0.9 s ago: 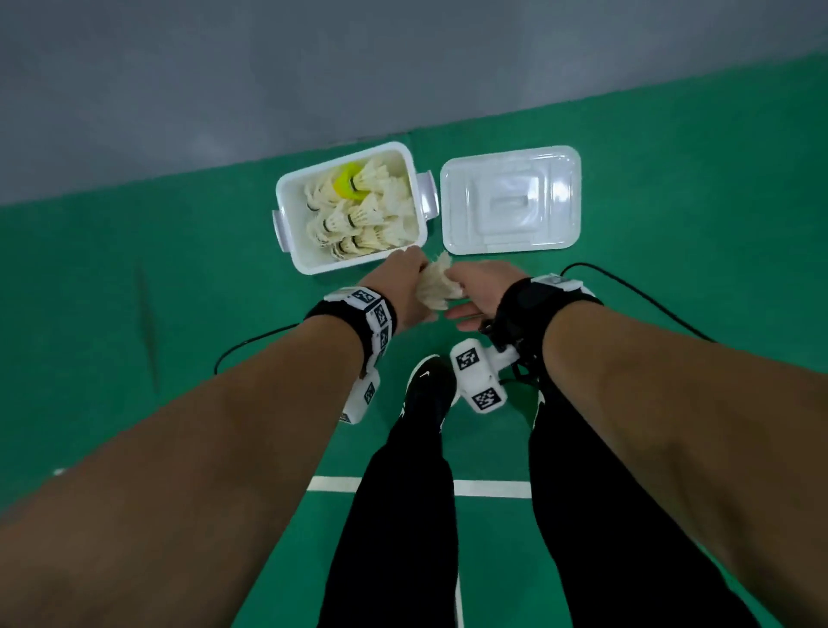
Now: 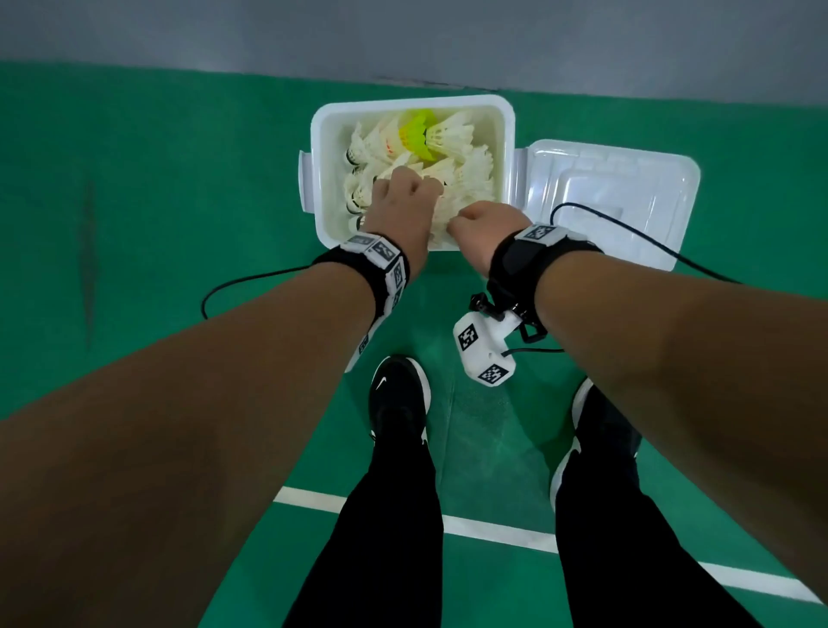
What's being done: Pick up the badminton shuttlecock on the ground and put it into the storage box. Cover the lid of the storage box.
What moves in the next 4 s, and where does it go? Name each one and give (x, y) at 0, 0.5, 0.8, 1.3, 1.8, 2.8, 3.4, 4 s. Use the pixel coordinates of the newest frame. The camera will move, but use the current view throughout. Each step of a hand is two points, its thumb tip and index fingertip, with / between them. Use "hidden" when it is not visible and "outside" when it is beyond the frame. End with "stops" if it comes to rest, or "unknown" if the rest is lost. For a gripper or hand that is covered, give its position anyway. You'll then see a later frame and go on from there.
white plastic box lid with handle: (609, 205) (609, 205) (609, 205) (609, 205) (630, 244) (430, 198) (380, 143) (412, 179)
left hand: (403, 240)/(429, 194) (408, 234)/(415, 213) (458, 222)/(467, 195) (563, 246)/(544, 220) (563, 248)/(511, 216) (300, 246)/(306, 248) (248, 197)/(262, 171) (321, 200)/(306, 163)
right hand: (459, 220)/(458, 239) (475, 229)/(473, 233) (527, 227)/(530, 236) (666, 245)/(670, 249) (716, 218)/(720, 246) (564, 103)/(554, 128) (520, 104)/(532, 58) (482, 174)/(524, 154)

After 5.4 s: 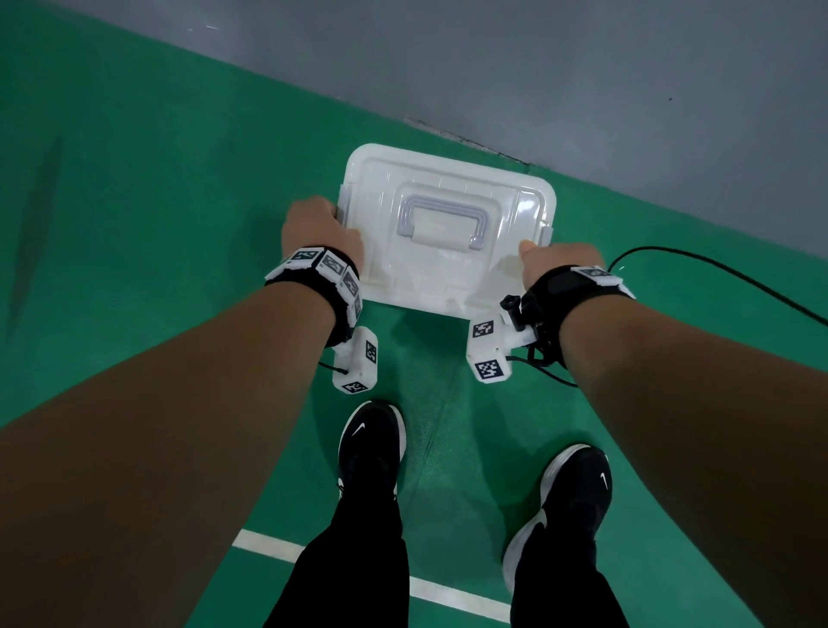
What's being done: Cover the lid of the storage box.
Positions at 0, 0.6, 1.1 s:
left hand: (342, 233)/(339, 230) (341, 259)/(346, 244) (538, 245)/(559, 217)
right hand: (540, 266)/(539, 241) (542, 299)/(552, 306) (676, 271)/(658, 257)

